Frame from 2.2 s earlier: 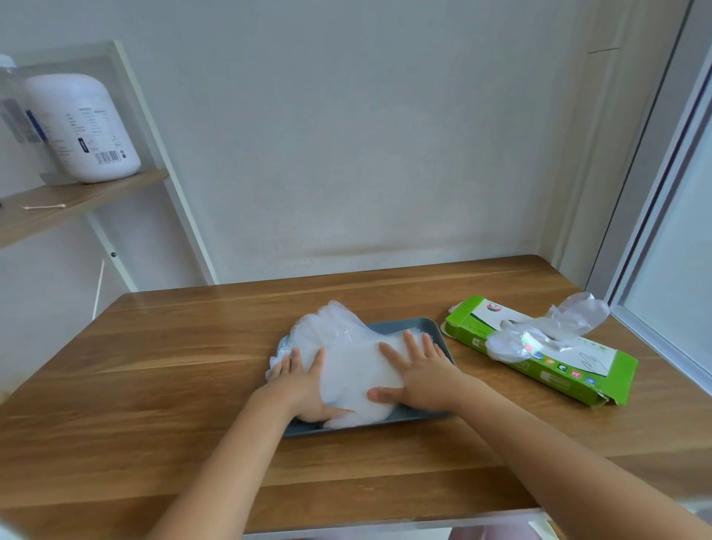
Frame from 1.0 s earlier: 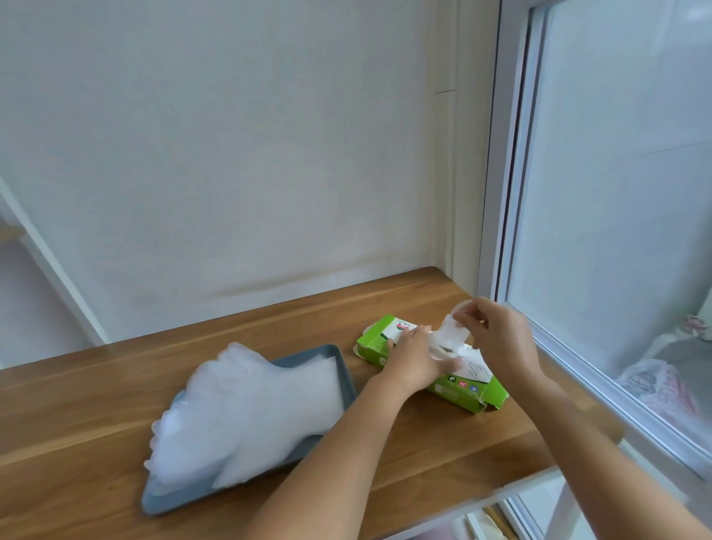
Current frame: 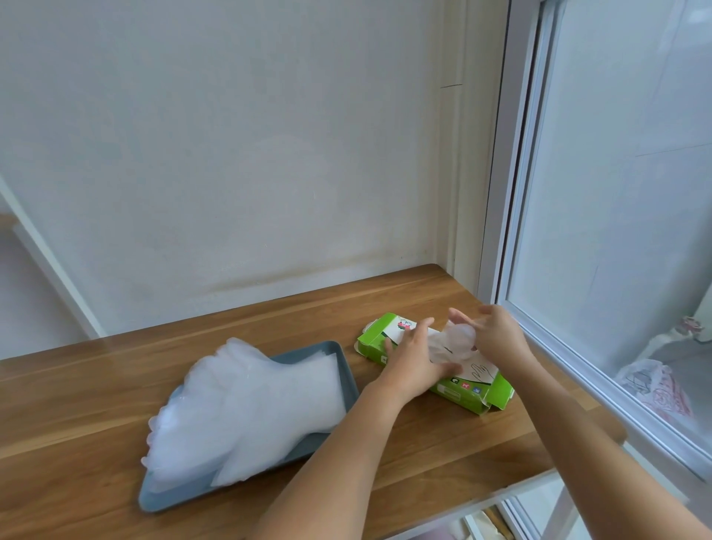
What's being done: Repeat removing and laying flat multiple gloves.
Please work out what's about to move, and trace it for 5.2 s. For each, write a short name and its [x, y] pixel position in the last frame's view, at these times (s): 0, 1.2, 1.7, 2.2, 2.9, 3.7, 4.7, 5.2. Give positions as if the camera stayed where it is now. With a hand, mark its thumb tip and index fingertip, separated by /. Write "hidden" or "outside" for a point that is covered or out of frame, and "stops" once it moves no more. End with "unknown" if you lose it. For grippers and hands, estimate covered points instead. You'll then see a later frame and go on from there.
clear plastic glove: [454, 341] [449, 277] [383, 323] [231, 373] [218, 386] [236, 403] [244, 410] [244, 410]
left hand: [465, 365]/[433, 316] [450, 369]/[412, 327] [399, 296]/[390, 283] [257, 345]/[252, 351] [167, 381]/[174, 380] [288, 408]/[286, 368] [274, 437]/[240, 376] [248, 396]/[224, 370]
right hand: [451, 316]/[472, 314] [463, 225]/[456, 241] [359, 245]/[361, 260] [284, 331]/[290, 328] [320, 352]/[276, 346] [299, 426]/[296, 395] [264, 413]/[272, 370] [310, 380]/[309, 354]

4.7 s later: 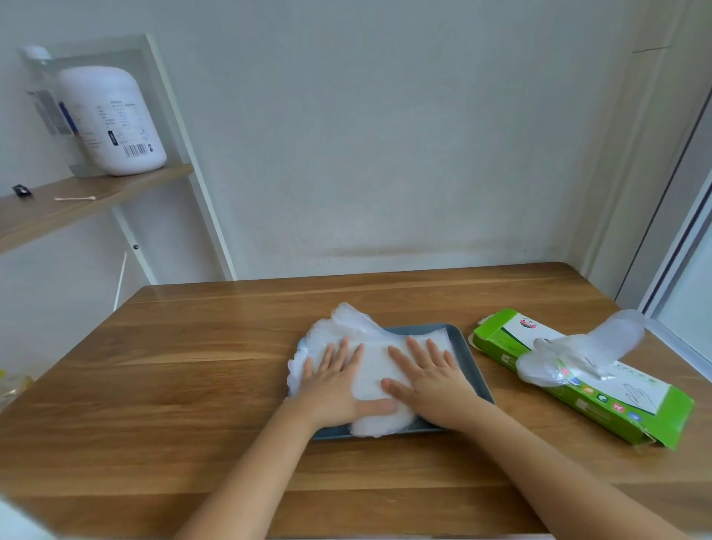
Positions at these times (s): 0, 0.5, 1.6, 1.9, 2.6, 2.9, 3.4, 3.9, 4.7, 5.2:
green and white glove box: [578, 376] [578, 376] [578, 376] [604, 398] [588, 388] stops
clear plastic glove: [595, 345] [595, 345] [642, 348] [643, 375] [648, 340] outside [643, 389] [470, 359] [384, 348] [371, 367]
left hand: [396, 404]/[361, 339] [381, 360]/[353, 331] [636, 348]/[618, 347] [592, 390]/[580, 383] [638, 408]/[562, 352] [569, 385]/[562, 346] [563, 341]/[557, 326] [430, 326]/[407, 337] [340, 352]/[339, 352] [319, 308]/[332, 322]
right hand: [385, 380]/[391, 340] [446, 359]/[441, 333] [625, 325]/[614, 330] [634, 310]/[628, 335] [652, 313]/[634, 317] [669, 254]/[659, 273] [526, 318]/[519, 313] [416, 283]/[463, 312] [406, 357]/[408, 358] [415, 385]/[404, 382]

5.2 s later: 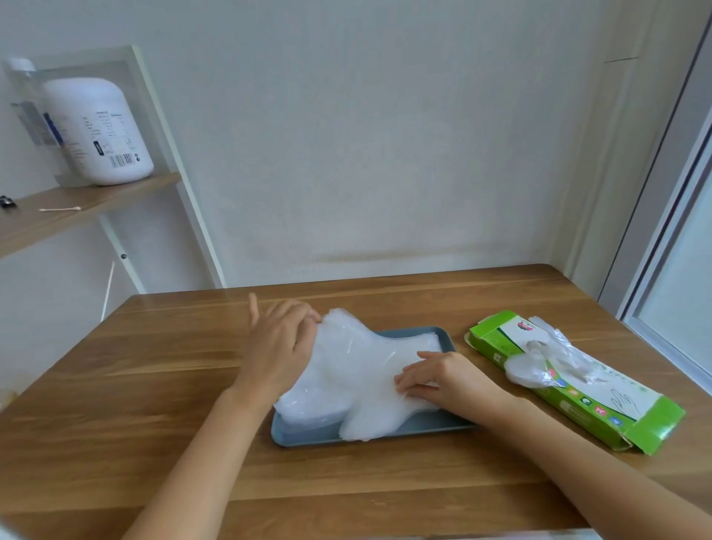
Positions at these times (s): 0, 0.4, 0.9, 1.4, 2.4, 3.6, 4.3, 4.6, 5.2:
clear plastic glove: [556, 356] [556, 356] [556, 356] [556, 356] [556, 356] [575, 355] [569, 332] [565, 331] [570, 346]
left hand: [305, 314]/[319, 327] [395, 353]/[396, 344] [340, 391]/[299, 414] [347, 386]/[325, 406] [369, 388]/[320, 353] [579, 372]/[551, 329] [570, 312]/[565, 321] [552, 311]/[542, 336] [583, 396]/[578, 375]
right hand: [403, 388]/[393, 385] [402, 390]/[397, 389] [398, 387]/[390, 379] [396, 388]/[390, 378] [398, 403]/[399, 350] [596, 354]/[590, 354] [575, 347]/[580, 352] [581, 339]/[601, 350] [591, 343]/[586, 349]

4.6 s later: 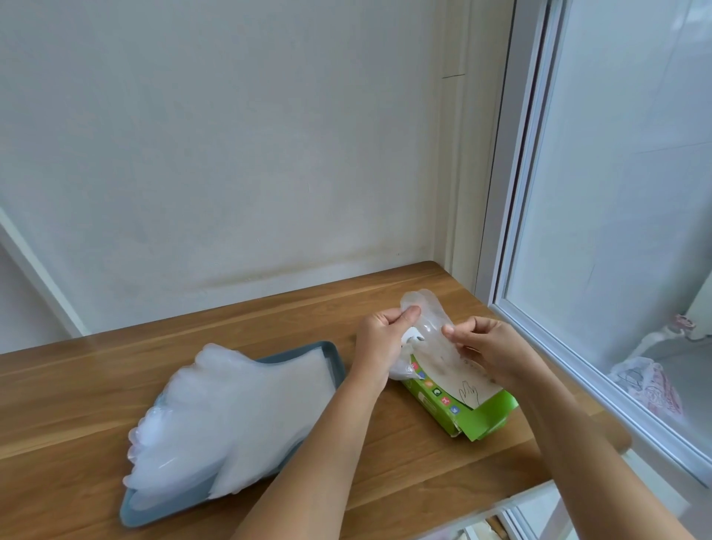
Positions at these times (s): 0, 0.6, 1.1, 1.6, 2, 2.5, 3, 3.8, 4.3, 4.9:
green and white glove box: [448, 381] [435, 371] [424, 378] stops
clear plastic glove: [428, 328] [437, 341] [468, 301] [406, 353] [263, 349] [135, 323] [210, 421] [199, 420] [220, 425] [220, 425]
left hand: [419, 310]/[414, 335] [450, 387]/[447, 367] [451, 369]/[410, 324] [393, 343]/[358, 283] [253, 315]/[242, 326] [130, 327]/[142, 326] [198, 445]/[210, 436] [279, 391]/[272, 360] [291, 419]/[262, 372] [232, 443]/[192, 404]
right hand: [440, 334]/[457, 342] [455, 334]/[449, 342] [460, 248]/[458, 268] [355, 339]/[385, 297] [319, 305]/[322, 295] [234, 301]/[250, 304] [307, 396]/[296, 397] [323, 408]/[301, 402] [278, 379]/[258, 363] [258, 410]/[279, 363]

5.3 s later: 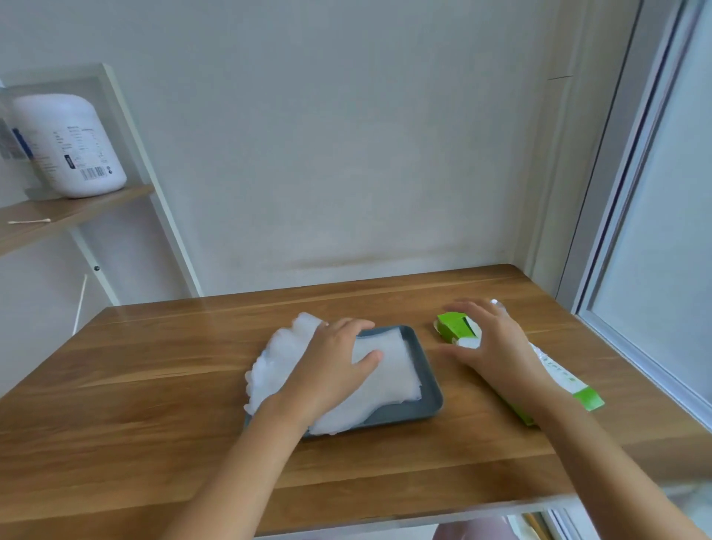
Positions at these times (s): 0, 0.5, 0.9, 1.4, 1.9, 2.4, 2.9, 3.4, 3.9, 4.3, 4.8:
green and white glove box: [532, 367] [532, 367] [515, 370] stops
clear plastic glove: [486, 331] [505, 330] [528, 333] [524, 329] [512, 327] [530, 329] [559, 287] [524, 322] [425, 330] [324, 275] [326, 359]
left hand: [379, 344]/[375, 316] [508, 352]/[482, 317] [528, 375]/[484, 328] [515, 352]/[505, 315] [496, 327]/[494, 321] [525, 384]/[522, 363] [503, 357]/[506, 348] [484, 308]/[481, 285] [381, 331]/[373, 340] [293, 270]/[288, 272] [279, 388]/[286, 375]
right hand: [435, 345]/[439, 305] [509, 339]/[502, 348] [513, 329]/[529, 349] [517, 346]/[523, 352] [521, 335]/[518, 348] [525, 337]/[522, 347] [541, 241]/[526, 248] [431, 271]/[433, 285] [403, 299]/[402, 285] [363, 252]/[368, 249] [364, 375]/[359, 374]

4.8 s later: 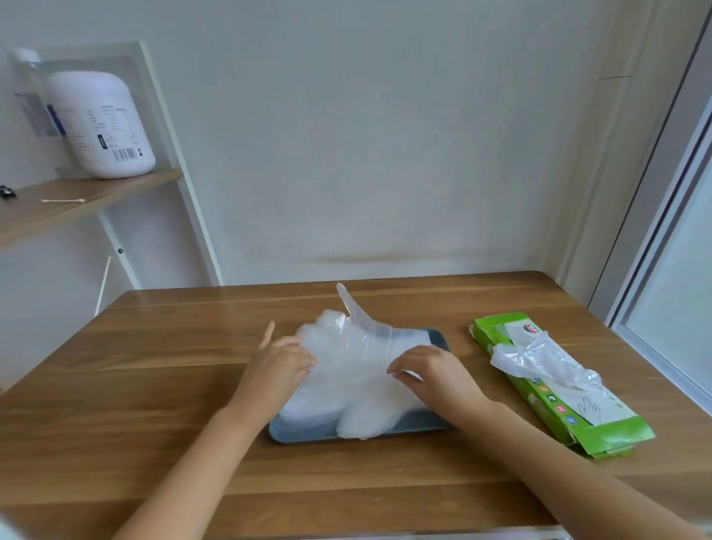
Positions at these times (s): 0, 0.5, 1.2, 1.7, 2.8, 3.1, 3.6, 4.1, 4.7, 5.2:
green and white glove box: [556, 383] [556, 383] [556, 383] [556, 383] [556, 383] [556, 383] [569, 388] [570, 395] stops
clear plastic glove: [356, 359] [357, 372] stops
clear plastic glove: [540, 361] [540, 361] [540, 361] [540, 361] [552, 347] [580, 337] [599, 350] [685, 314] [612, 366] [422, 309]
left hand: [304, 384]/[312, 372] [319, 319]/[339, 299] [396, 403]/[370, 343] [387, 413]/[350, 345] [557, 382]/[524, 335] [551, 346]/[544, 344] [574, 394]/[525, 337] [517, 353]/[507, 316] [529, 345]/[525, 301] [371, 320]/[359, 313]
right hand: [395, 378]/[389, 377] [399, 387]/[390, 387] [400, 372]/[401, 379] [372, 379]/[383, 343] [546, 352]/[540, 354] [561, 348]/[557, 357] [562, 346]/[590, 361] [600, 286]/[607, 290] [513, 327]/[471, 303] [437, 285]/[438, 274]

